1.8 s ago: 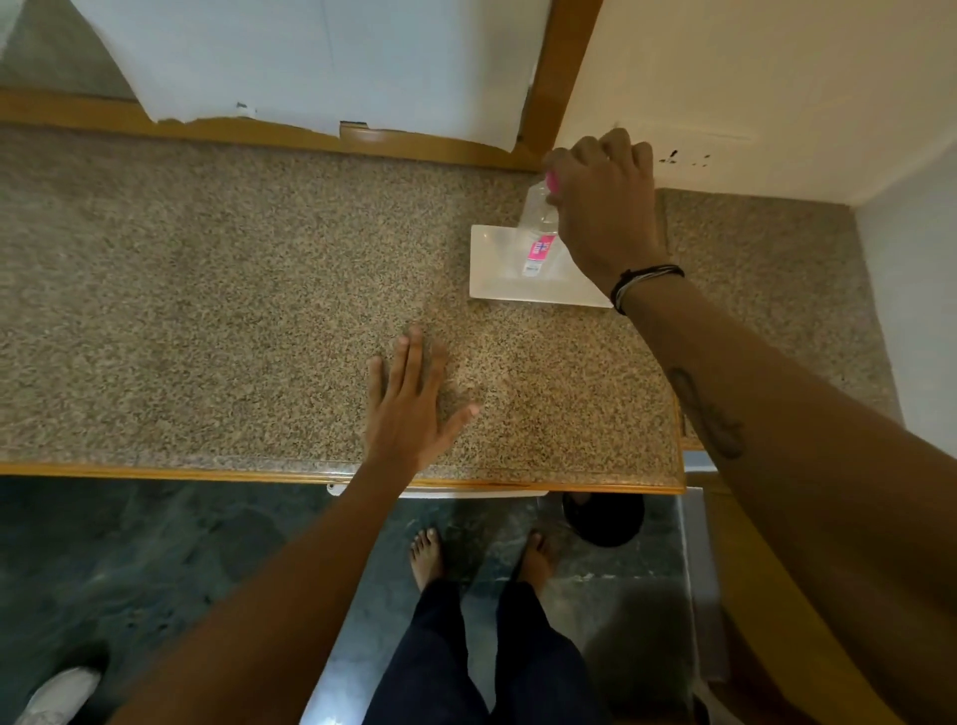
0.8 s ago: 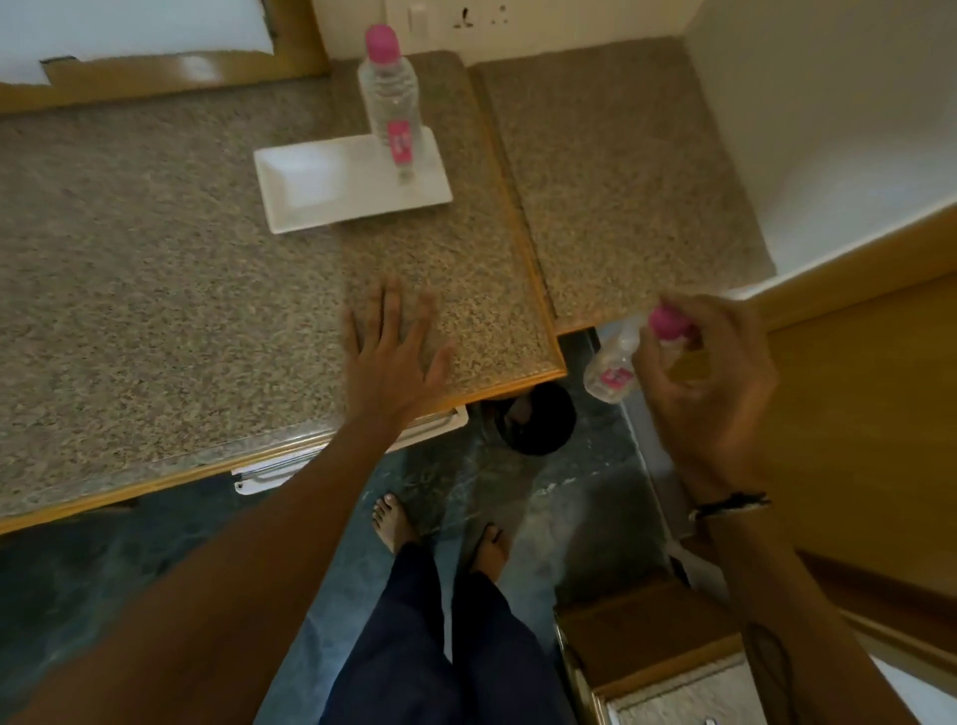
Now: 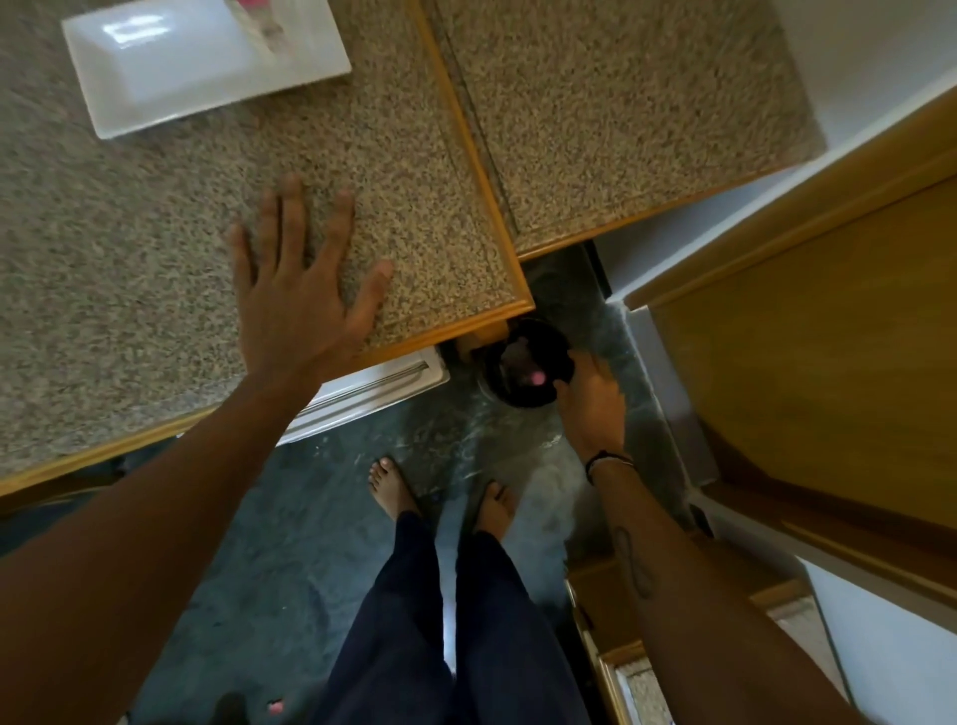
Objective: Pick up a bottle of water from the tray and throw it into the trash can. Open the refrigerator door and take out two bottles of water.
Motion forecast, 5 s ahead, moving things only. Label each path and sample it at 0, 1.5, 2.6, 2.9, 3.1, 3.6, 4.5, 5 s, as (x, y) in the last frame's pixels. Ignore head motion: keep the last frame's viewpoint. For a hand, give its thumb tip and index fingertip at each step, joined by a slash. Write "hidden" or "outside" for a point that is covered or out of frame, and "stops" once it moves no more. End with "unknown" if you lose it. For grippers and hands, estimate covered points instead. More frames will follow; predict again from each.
white mini refrigerator door: (359, 402) (325, 417) (331, 423) (356, 447) (383, 461) (439, 474) (466, 495) (466, 495)
clear water bottle with pink cap: hidden hidden hidden (308, 462) (308, 462) (308, 462) (308, 462) (425, 476)
clear water bottle with pink cap: hidden hidden hidden (284, 499) (284, 499) (284, 499) (284, 499) (429, 527)
left hand: (377, 265)/(333, 192) (262, 481)/(252, 446) (269, 509)/(262, 461) (319, 573)/(311, 521) (357, 615)/(358, 557) (370, 587)/(391, 558) (409, 499)/(423, 484) (437, 481)/(453, 469)
right hand: (560, 383)/(571, 356) (298, 466)/(301, 434) (313, 457)/(313, 447) (347, 507)/(347, 494) (378, 538)/(379, 517) (465, 553)/(464, 521) (435, 538)/(452, 527) (475, 513)/(491, 504)

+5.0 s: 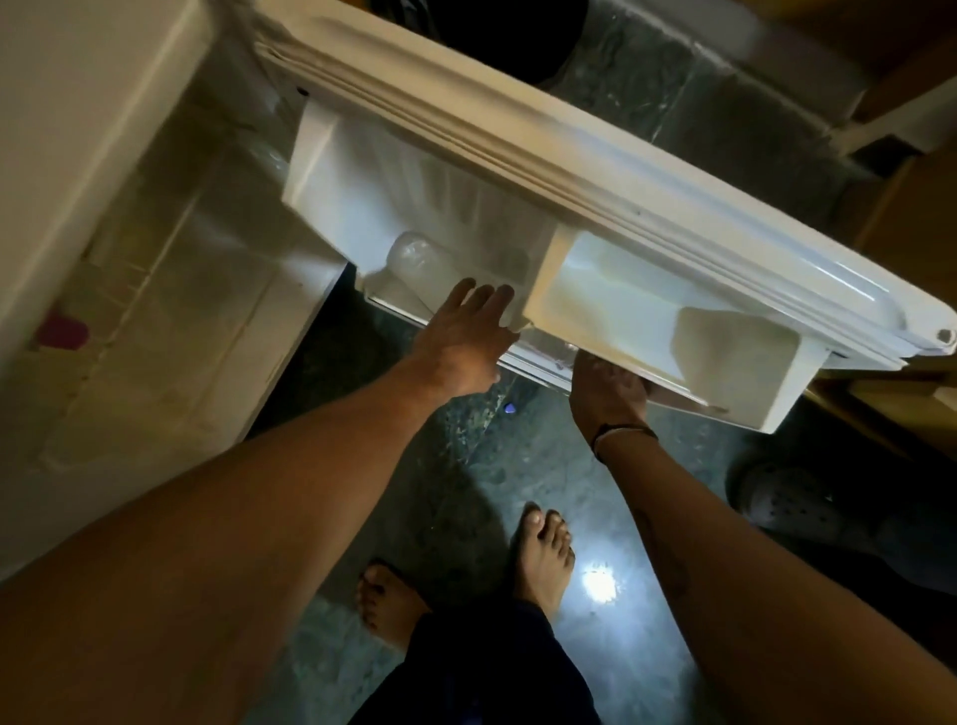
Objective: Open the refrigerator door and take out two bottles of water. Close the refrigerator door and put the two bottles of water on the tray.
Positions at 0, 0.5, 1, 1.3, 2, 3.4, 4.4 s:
white mini refrigerator door: (598, 239) (598, 239) (598, 239) (598, 239) (598, 239) (289, 412) (35, 372)
clear water bottle with pink cap: (443, 286) (411, 284) (324, 280) (260, 300) hidden hidden hidden
clear water bottle with pink cap: (553, 351) (524, 351) (394, 291) (308, 309) hidden hidden hidden
left hand: (494, 364)/(502, 330) (479, 338)/(484, 322) (380, 339)/(389, 304) (340, 337)/(329, 290) outside outside outside
right hand: (590, 368)/(600, 341) (576, 382)/(584, 349) (452, 419)/(440, 339) (380, 379)/(388, 340) unknown

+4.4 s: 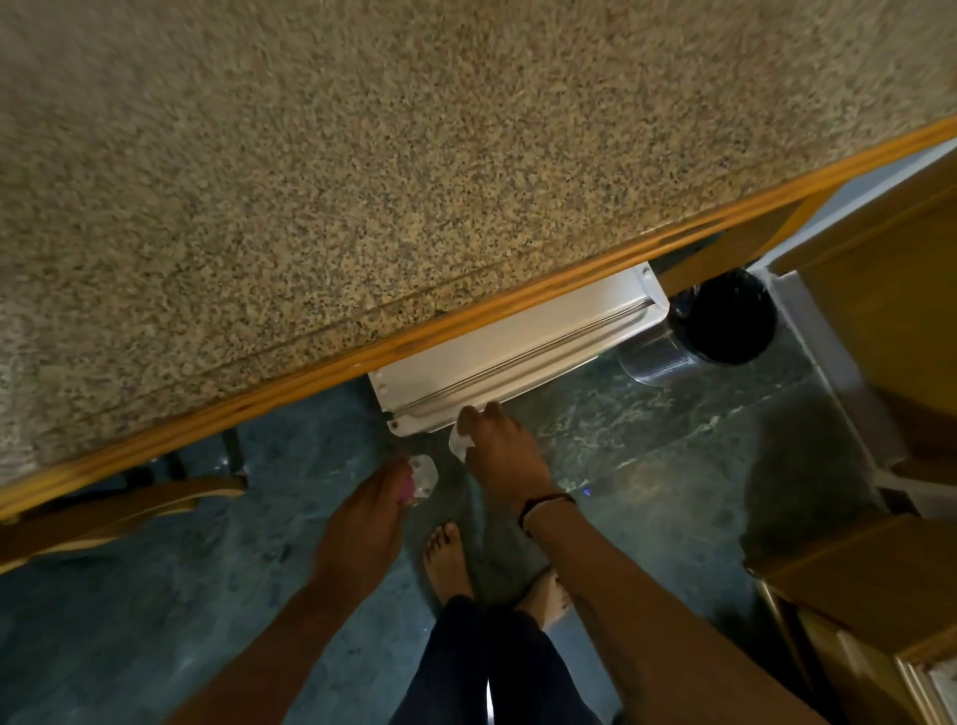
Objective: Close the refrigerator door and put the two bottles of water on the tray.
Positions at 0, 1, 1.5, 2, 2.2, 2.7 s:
white mini refrigerator door: (526, 374) (563, 370) (563, 370) hidden hidden hidden
clear water bottle with pink cap: (417, 480) hidden hidden outside outside outside
clear water bottle with pink cap: (464, 439) hidden hidden outside outside outside

